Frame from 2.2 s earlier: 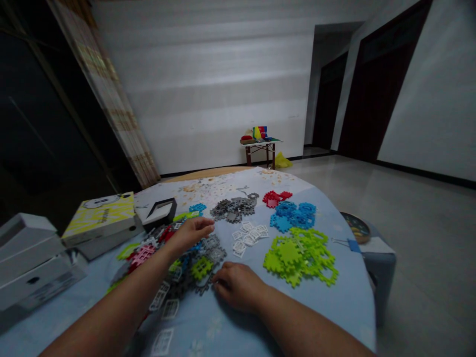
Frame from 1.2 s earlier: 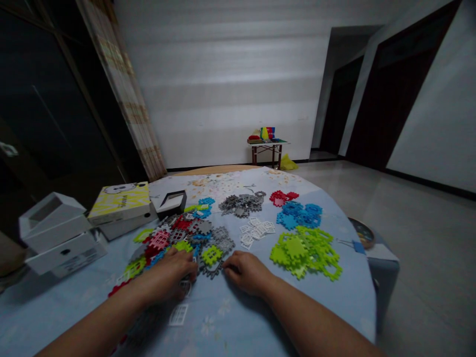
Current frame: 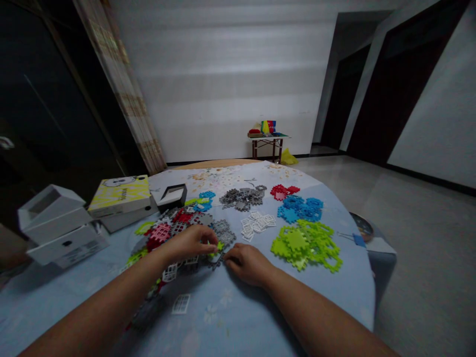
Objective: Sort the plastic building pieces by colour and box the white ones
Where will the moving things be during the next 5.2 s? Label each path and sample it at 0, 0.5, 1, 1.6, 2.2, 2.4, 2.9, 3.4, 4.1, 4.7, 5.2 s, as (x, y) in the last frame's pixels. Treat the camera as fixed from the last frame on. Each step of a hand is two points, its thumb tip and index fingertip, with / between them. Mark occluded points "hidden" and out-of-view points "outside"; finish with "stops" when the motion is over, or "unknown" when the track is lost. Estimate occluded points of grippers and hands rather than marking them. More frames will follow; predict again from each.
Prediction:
white lattice window piece: (181, 303) (184, 304) (212, 248) hidden hidden hidden hidden hidden hidden hidden hidden
grey square building piece: (222, 227) (222, 227) (222, 227) (222, 227) (217, 219) (217, 206) (231, 197) hidden hidden hidden hidden
grey toothed window piece: (228, 237) (228, 237) (228, 237) (228, 237) (228, 237) (228, 237) (228, 237) (228, 235) (225, 222) hidden hidden
left hand: (218, 250)/(216, 248) (177, 312)/(191, 294) (215, 250)/(208, 247) (222, 222)/(224, 217) (218, 218)/(220, 219) (217, 207)/(217, 208) (233, 196)/(230, 192) (231, 236)/(224, 231) (228, 229)/(227, 213) (227, 214)/(227, 210) (225, 238)/(226, 233)

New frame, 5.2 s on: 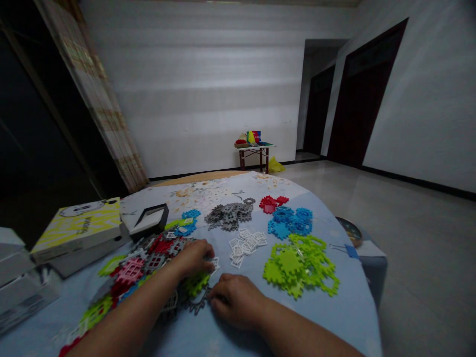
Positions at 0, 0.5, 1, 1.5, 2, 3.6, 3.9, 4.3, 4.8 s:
small white window piece: (214, 264) (214, 249) (212, 268) (215, 267) (228, 233) hidden hidden hidden hidden
lime green window tile: (198, 283) (198, 283) (198, 283) (198, 283) (198, 283) (290, 244) hidden hidden hidden
grey toothed building piece: hidden hidden hidden hidden hidden (215, 250) (215, 250) (215, 250) (205, 261)
left hand: (212, 267)/(214, 260) (221, 248)/(212, 249) (219, 253)/(217, 248) (212, 274)/(210, 265) (236, 236)/(229, 228) (292, 257)/(283, 234) (273, 233)/(264, 221) (207, 247)/(204, 243) (199, 268)/(199, 263)

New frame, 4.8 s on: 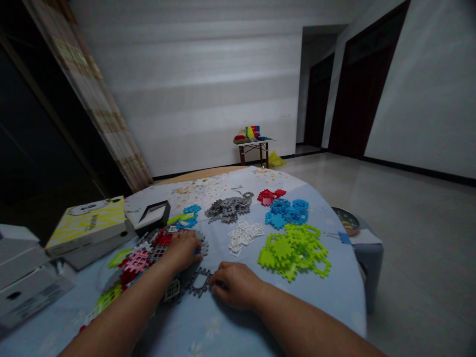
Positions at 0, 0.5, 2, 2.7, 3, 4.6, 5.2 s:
grey toothed building piece: (202, 248) (202, 247) (200, 237) (211, 210) (219, 207) hidden hidden
grey open frame piece: (199, 282) (199, 282) (199, 282) (199, 282) (199, 282) (211, 243) hidden
left hand: (200, 258)/(200, 253) (201, 256)/(202, 254) (206, 234)/(197, 233) (215, 212)/(207, 208) (211, 208)/(202, 202) (106, 269)/(113, 270) (109, 272)/(115, 274)
right hand: (216, 290)/(207, 287) (216, 290)/(207, 286) (216, 291)/(207, 289) (216, 290)/(207, 288) (216, 290)/(207, 289) (214, 250)/(214, 248) (201, 253)/(197, 245)

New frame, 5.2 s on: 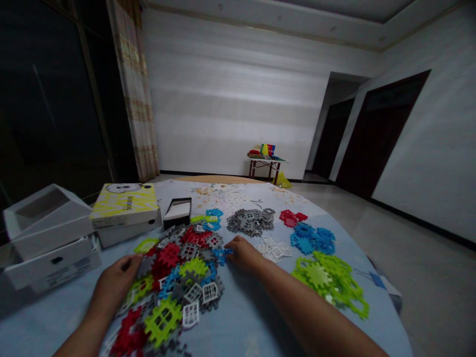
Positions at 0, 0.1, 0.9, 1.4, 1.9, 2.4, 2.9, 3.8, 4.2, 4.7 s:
white lattice window piece: (210, 292) (210, 292) (210, 292) (210, 292) (210, 292) (234, 286) (262, 251) hidden hidden hidden
blue building piece: (222, 255) (222, 254) (310, 228) hidden hidden hidden hidden hidden hidden hidden
right hand: (228, 258)/(224, 248) (228, 258)/(225, 251) (311, 226)/(307, 221) (254, 253)/(249, 248) (233, 271)/(227, 262) (232, 293)/(228, 278) (257, 250)/(255, 246) (254, 279)/(247, 279) stops

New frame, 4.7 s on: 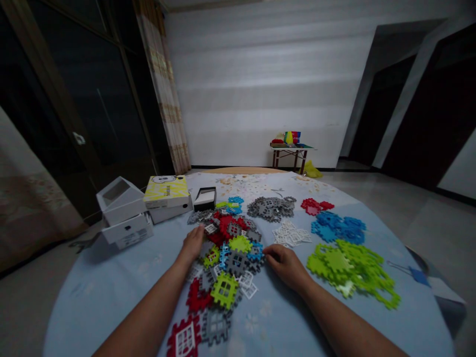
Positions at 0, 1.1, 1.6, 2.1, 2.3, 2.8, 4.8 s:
red tile with white window: (184, 338) (178, 350) (223, 250) (247, 237) (244, 239) (253, 228) hidden
right hand: (269, 257)/(262, 256) outside/(169, 338) (223, 257)/(213, 248) (243, 242)/(244, 224) (239, 252)/(243, 229) (253, 239)/(249, 218) (275, 228)/(272, 219)

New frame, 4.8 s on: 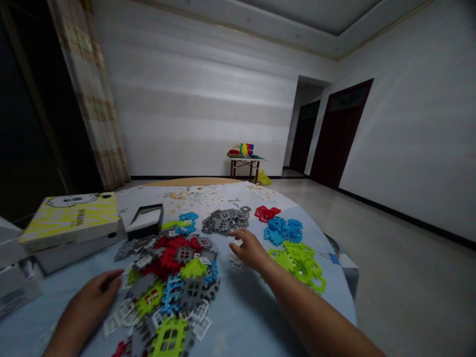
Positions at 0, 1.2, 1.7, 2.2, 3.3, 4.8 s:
right hand: (231, 246)/(228, 236) (225, 254)/(220, 251) (243, 261)/(237, 257) (236, 289)/(228, 289) (201, 269)/(201, 265) (264, 262)/(259, 258)

